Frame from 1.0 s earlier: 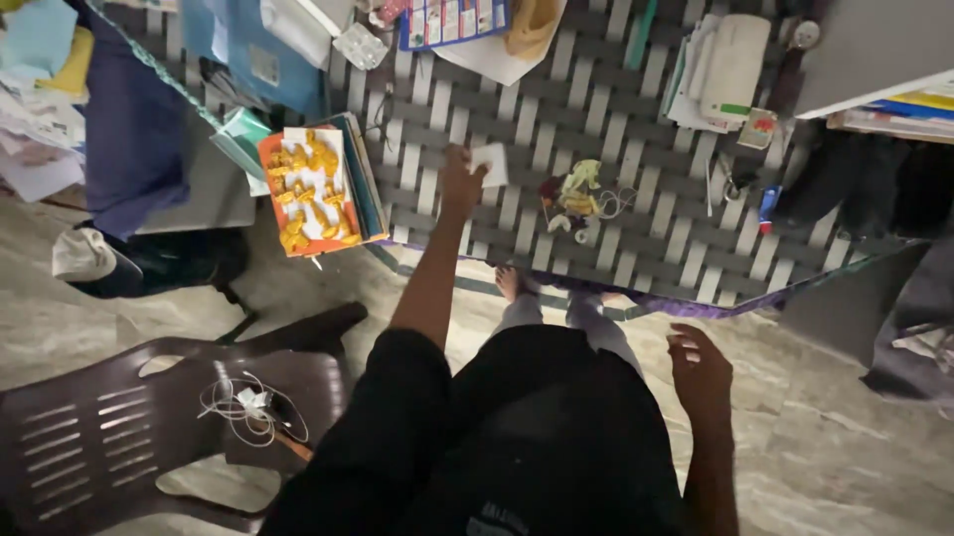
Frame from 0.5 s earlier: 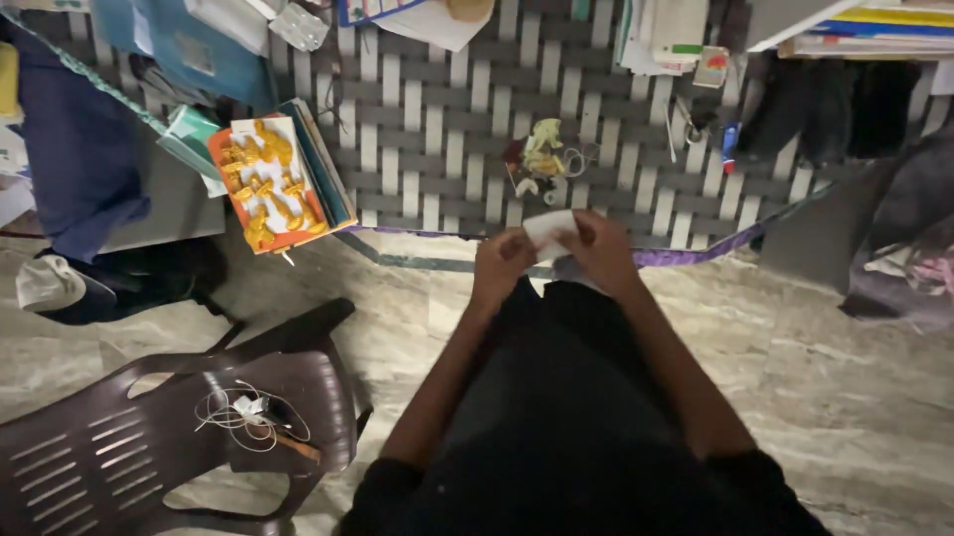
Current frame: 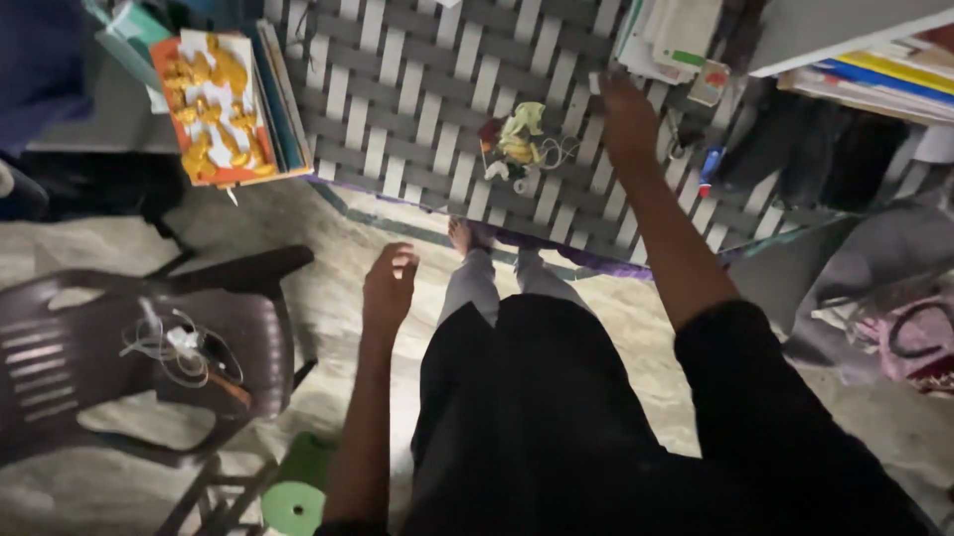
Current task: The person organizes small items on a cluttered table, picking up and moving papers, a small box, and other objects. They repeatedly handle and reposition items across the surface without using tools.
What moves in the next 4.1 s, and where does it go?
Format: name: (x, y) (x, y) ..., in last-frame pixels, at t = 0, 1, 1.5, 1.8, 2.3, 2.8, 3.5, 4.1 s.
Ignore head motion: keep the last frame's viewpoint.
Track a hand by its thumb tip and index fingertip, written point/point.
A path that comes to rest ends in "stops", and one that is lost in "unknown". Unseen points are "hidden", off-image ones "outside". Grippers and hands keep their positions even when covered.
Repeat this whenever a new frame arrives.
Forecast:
small white folded paper: (598, 83) (537, 99) (482, 130) outside (415, 33) (380, 74) (451, 11) (435, 45)
left hand: (416, 259)/(412, 247) (377, 161)/(344, 142) (410, 257)/(384, 250) (415, 285)/(389, 278) (421, 289)/(407, 280) (411, 304)/(396, 293) (410, 297)/(395, 283) (414, 298)/(400, 281)
right hand: (612, 101)/(605, 77) (566, 98)/(541, 81) (504, 137)/(484, 120) (467, 21)/(466, 12) (418, 35)/(396, 21) (410, 89)/(398, 88) (470, 56)/(439, 32) (468, 73)/(436, 53)

